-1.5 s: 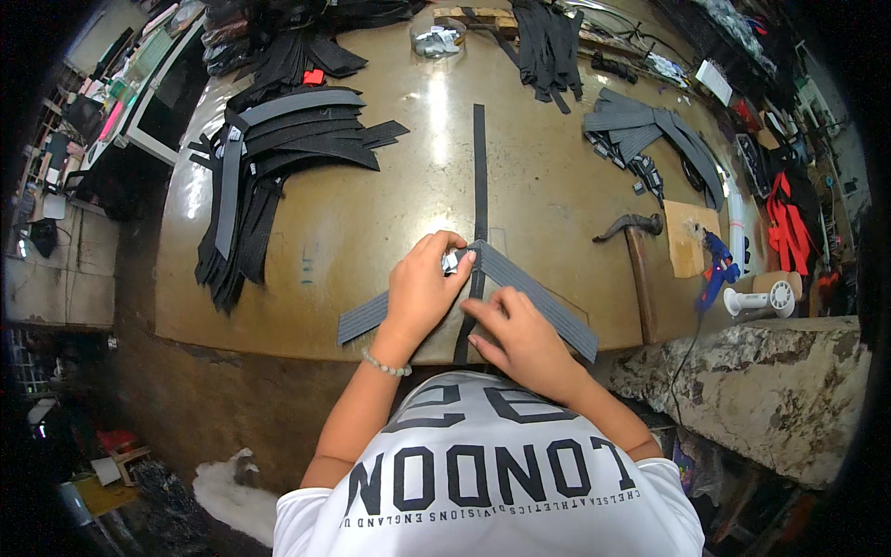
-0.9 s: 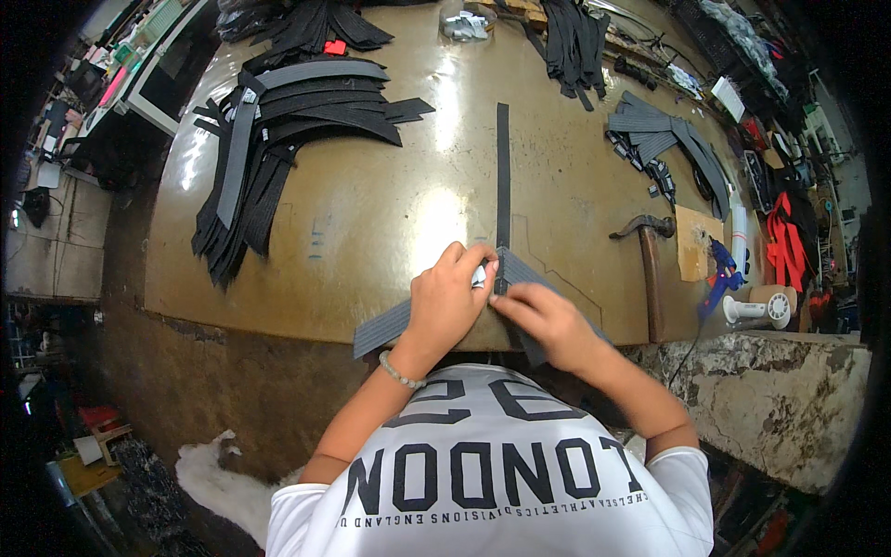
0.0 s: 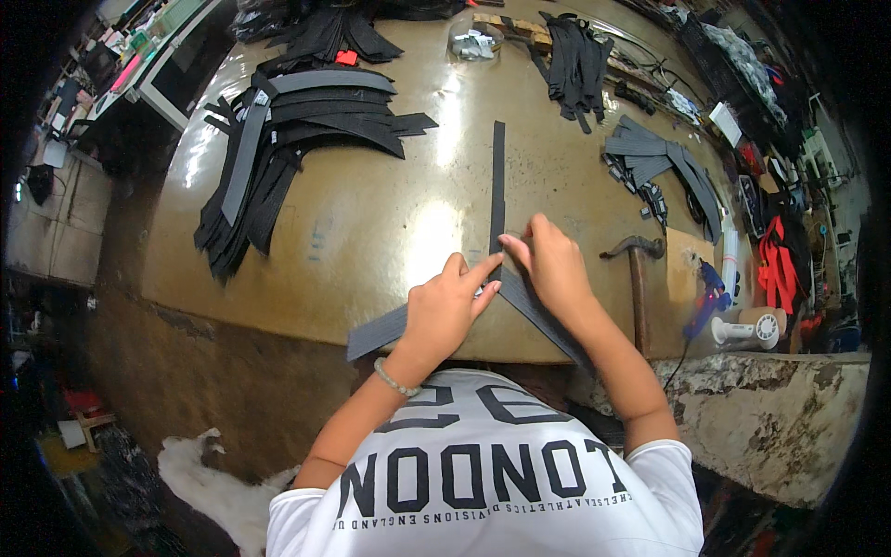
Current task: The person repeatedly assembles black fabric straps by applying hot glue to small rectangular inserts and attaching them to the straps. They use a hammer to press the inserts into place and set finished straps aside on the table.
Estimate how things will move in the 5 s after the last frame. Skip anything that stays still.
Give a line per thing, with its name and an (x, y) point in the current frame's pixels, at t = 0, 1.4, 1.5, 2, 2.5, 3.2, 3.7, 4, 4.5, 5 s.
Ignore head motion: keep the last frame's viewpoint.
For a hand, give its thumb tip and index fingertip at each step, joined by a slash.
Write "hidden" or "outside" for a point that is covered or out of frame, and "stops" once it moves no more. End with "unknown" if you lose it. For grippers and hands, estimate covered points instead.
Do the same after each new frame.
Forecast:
grey and black Y-shaped strap assembly: (498, 265) (493, 272) (492, 273) (500, 271) (514, 252) (489, 254) (493, 268) (492, 267) (499, 269) (506, 260)
claw hammer with wooden handle: (638, 278) (538, 290) (528, 282) (613, 251) (645, 247) stops
blue hot glue gun: (713, 292) (713, 292) (713, 292) (713, 292) (713, 292) (713, 292) (713, 292) (713, 292) (714, 273) (577, 241)
bunch of small grey labels: (480, 291) (445, 299) (444, 301) (473, 296) (495, 316) (463, 269) (464, 283) (464, 291) (465, 306) (471, 293)
left hand: (497, 291)/(493, 264) (455, 289)/(457, 279) (456, 289)/(457, 279) (476, 296)/(464, 285) (510, 293)/(506, 278) (477, 265)/(468, 254) (475, 273)/(487, 258) (476, 275)/(486, 258) (475, 292)/(479, 279) (482, 281)/(484, 269)
right hand: (514, 252)/(523, 247) (553, 297)/(559, 298) (533, 304)/(540, 304) (614, 272)/(624, 258) (507, 259)/(514, 269) (496, 267)/(490, 229) (507, 314)/(497, 294) (518, 388)/(502, 373) (699, 283)/(715, 282) (559, 255)/(584, 233)

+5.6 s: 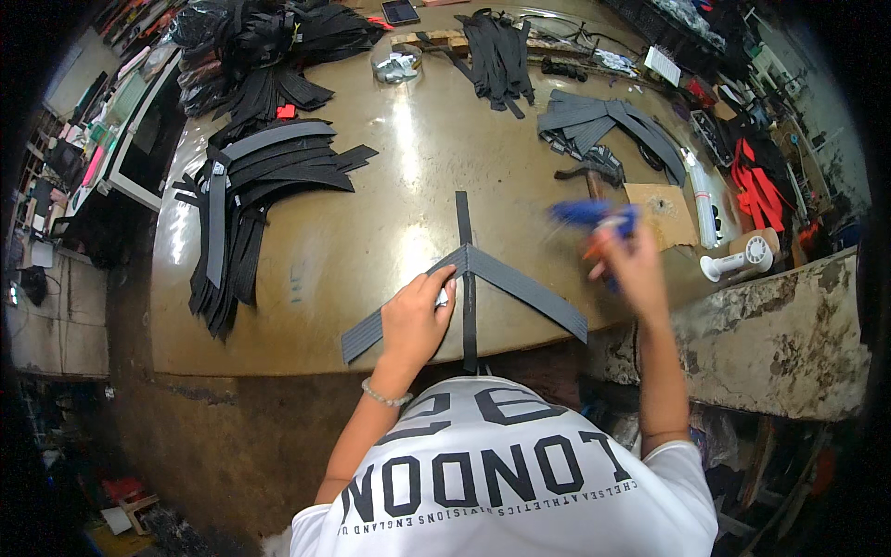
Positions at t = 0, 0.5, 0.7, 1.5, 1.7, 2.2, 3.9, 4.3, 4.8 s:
blue hot glue gun: (601, 221) (683, 234) stops
bunch of small grey labels: (441, 297) (451, 298) (447, 303) (437, 296) (447, 300) (432, 307) (426, 260) (444, 290) (440, 277)
small rectangular printed label: hidden hidden (461, 297) (496, 302) (496, 306) (492, 295) (475, 260) (477, 265) (486, 264)
left hand: (451, 283)/(450, 268) (430, 248)/(479, 258) (430, 259)/(475, 269) (472, 288)/(476, 283) (480, 292)/(483, 286) (474, 302)/(473, 295) (454, 256)/(441, 254) (459, 293)/(456, 279) (459, 277)/(448, 271)
right hand: (608, 244)/(611, 234) (517, 298)/(518, 280) (472, 303)/(472, 286) (495, 298)/(484, 269) (494, 299)/(483, 274) (494, 301)/(484, 285) (472, 271)/(489, 277) (472, 272)/(491, 277) (474, 277)/(481, 260)

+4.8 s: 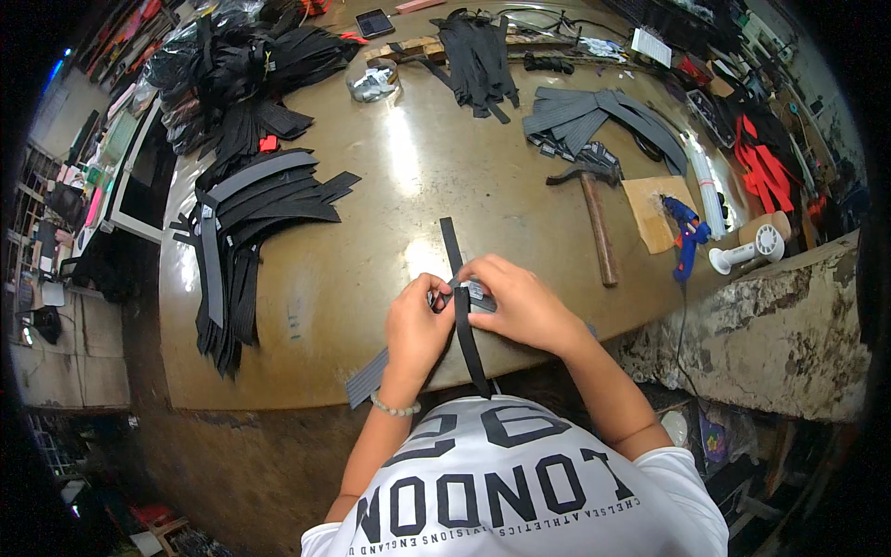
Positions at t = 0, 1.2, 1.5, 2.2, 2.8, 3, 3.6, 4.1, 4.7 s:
grey and black Y-shaped strap assembly: (461, 291) (455, 294) (451, 295) (446, 291) (443, 286) (456, 288) (195, 173) (200, 211) (200, 211)
claw hammer with wooden handle: (596, 216) (596, 216) (604, 203) (482, 278) (578, 258) stops
bunch of small grey labels: (436, 299) (426, 315) (423, 319) (419, 302) (406, 317) (402, 306) (163, 224) (454, 92) (394, 91)
small rectangular printed label: (475, 291) (462, 298) (460, 294) (460, 294) (456, 287) (469, 292) (309, 246) (200, 213) (200, 213)
left hand: (455, 298)/(443, 293) (452, 305)/(450, 279) (428, 314)/(427, 293) (434, 302)/(419, 286) (422, 312)/(412, 298) (429, 313)/(419, 296) (179, 199)/(177, 195) (463, 92)/(450, 95) (410, 84)/(405, 86)
right hand: (468, 300)/(474, 281) (499, 322)/(481, 295) (598, 213)/(617, 216) (500, 297)/(516, 315) (516, 520)/(509, 516) outside (549, 320)/(540, 316) (533, 327)/(527, 317) (525, 323)/(520, 313)

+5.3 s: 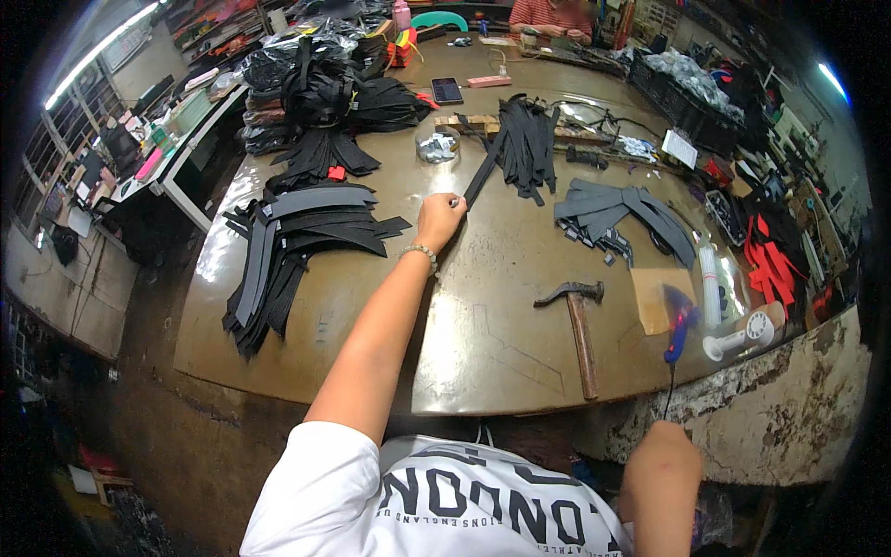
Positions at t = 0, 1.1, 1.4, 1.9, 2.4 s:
right hand: outside (541, 555)/outside (512, 531)/(491, 534) outside (524, 378)/(516, 372)

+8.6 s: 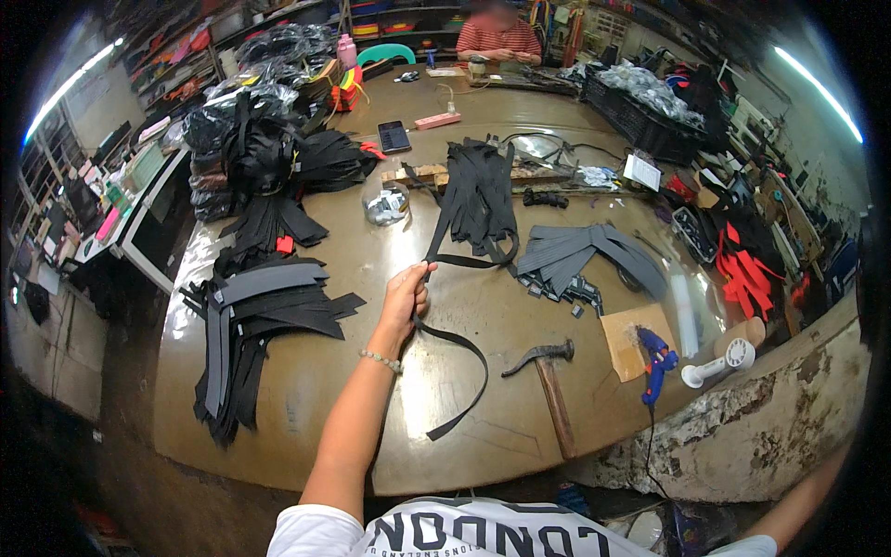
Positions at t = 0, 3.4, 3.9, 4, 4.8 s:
bunch of small grey labels: hidden (368, 421) (384, 455) (398, 458) (410, 473)
long black fabric strap: (420, 317) (374, 460) (342, 473) (348, 478) (423, 390)
left hand: (423, 264)/(434, 268) (334, 382)/(391, 402) (352, 431)/(400, 440) (369, 429)/(413, 445) (432, 500)/(415, 505)

